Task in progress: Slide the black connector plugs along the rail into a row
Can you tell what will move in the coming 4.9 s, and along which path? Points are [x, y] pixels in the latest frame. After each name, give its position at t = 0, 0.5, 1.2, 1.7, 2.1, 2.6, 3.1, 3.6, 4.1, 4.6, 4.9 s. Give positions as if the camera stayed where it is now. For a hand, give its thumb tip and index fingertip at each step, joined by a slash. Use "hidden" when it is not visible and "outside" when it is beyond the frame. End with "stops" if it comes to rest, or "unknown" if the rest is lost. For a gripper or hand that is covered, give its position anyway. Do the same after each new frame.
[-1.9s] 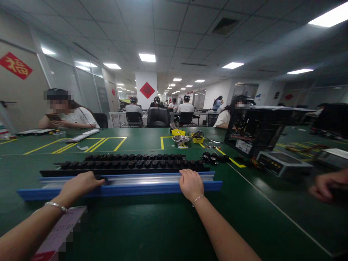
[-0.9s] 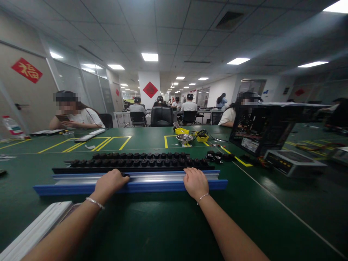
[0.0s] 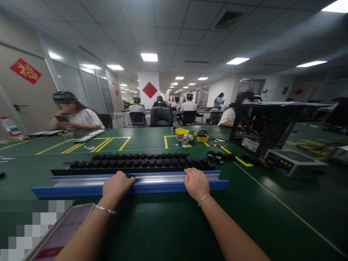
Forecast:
black connector plug: [129, 175] [130, 176] [132, 176] [132, 176] [131, 176] [131, 176] [131, 176] [132, 177] [133, 176] stops
left hand: [133, 178]/[125, 180] [134, 177]/[126, 180] [137, 177]/[128, 180] [137, 177]/[128, 180] [137, 177]/[127, 180] [137, 177]/[127, 180] [138, 177]/[129, 180] [139, 177]/[130, 180] [141, 176]/[131, 177] stops

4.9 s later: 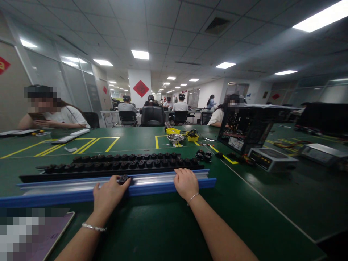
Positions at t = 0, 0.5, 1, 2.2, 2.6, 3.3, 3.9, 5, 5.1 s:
black connector plug: [123, 179] [126, 179] [135, 178] [148, 178] [150, 178] [153, 178] [156, 177] [160, 177] [160, 176]
left hand: [130, 179]/[121, 179] [133, 179]/[123, 180] [137, 181]/[131, 179] [145, 187]/[145, 180] [146, 189]/[146, 179] [149, 189]/[150, 178] [152, 192]/[154, 179] stops
right hand: [177, 175]/[174, 170] [177, 174]/[174, 170] [177, 175]/[174, 170] [178, 175]/[174, 170] [178, 175]/[175, 170] [177, 175]/[174, 170] [177, 175]/[174, 169] [158, 180]/[160, 171] [158, 180]/[161, 171]

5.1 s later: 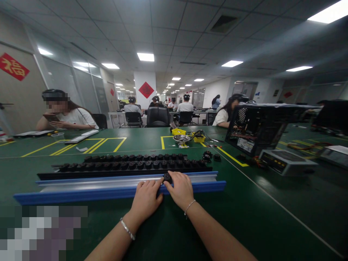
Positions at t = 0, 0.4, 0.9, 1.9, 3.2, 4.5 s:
black connector plug: [167, 178] [170, 178] [172, 177] [180, 177] [196, 174] [210, 170]
right hand: [166, 181]/[168, 172] [167, 179]/[169, 174] [171, 179]/[171, 174] [180, 178]/[179, 174] [195, 176]/[195, 173] [209, 173]/[209, 171]

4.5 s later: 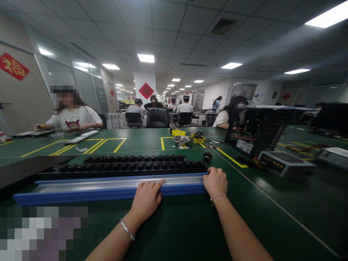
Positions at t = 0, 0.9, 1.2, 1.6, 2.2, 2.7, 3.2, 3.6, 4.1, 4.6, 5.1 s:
blue and silver rail: [126, 188] [126, 188] [126, 188] [126, 188] [126, 188] [128, 188] [129, 170] [132, 140] [135, 149] [138, 153] [143, 153]
black connector plug: [209, 171] [218, 171] [221, 171] [223, 172] hidden hidden hidden [235, 184] stops
right hand: [209, 174]/[208, 172] [217, 173]/[218, 169] [220, 174]/[221, 170] [223, 174]/[223, 170] [233, 179]/[233, 175] [230, 178]/[230, 176] [216, 167]/[216, 163] [186, 181]/[181, 177] [184, 183]/[179, 178] [187, 182]/[184, 171] [186, 180]/[183, 173]

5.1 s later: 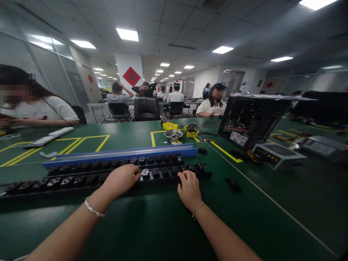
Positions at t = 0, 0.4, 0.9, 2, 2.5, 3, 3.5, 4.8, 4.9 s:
long black rail of plugs: [115, 182] [112, 189] [102, 205] [89, 208] [86, 209] [71, 223] [69, 226] stops
black connector plug: [201, 167] [201, 167] [201, 167] [187, 178] [187, 178] [187, 182] [188, 186] [189, 183] [189, 182]
left hand: [140, 172]/[139, 174] [139, 193]/[141, 186] [133, 205]/[135, 198] [137, 202]/[138, 205] [139, 203]/[140, 198] [138, 209]/[138, 209] [138, 216]/[138, 216] [141, 211]/[140, 212] [141, 211]/[140, 211]
right hand: [182, 183]/[177, 175] [184, 191]/[178, 183] [186, 192]/[182, 188] [185, 186]/[185, 178] [184, 185]/[184, 178] [181, 188]/[182, 183] [183, 194]/[185, 188] [185, 190]/[186, 183] [186, 190]/[186, 183]

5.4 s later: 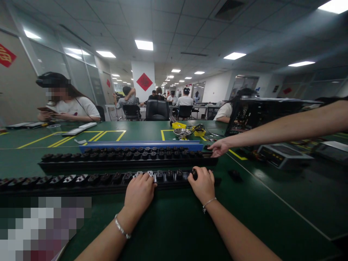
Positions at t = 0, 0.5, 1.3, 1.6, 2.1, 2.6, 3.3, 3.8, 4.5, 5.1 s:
black connector plug: [195, 173] [197, 173] [203, 172] [204, 171] [206, 171] [209, 170] [212, 168] [215, 169] [223, 169] [227, 165]
right hand: [192, 174]/[192, 171] [195, 173]/[195, 170] [201, 172]/[201, 169] [202, 172]/[203, 168] [202, 171]/[204, 168] [206, 171]/[208, 168] [209, 170]/[211, 165] [212, 169]/[214, 164] [219, 169]/[222, 165] [223, 166]/[224, 161]

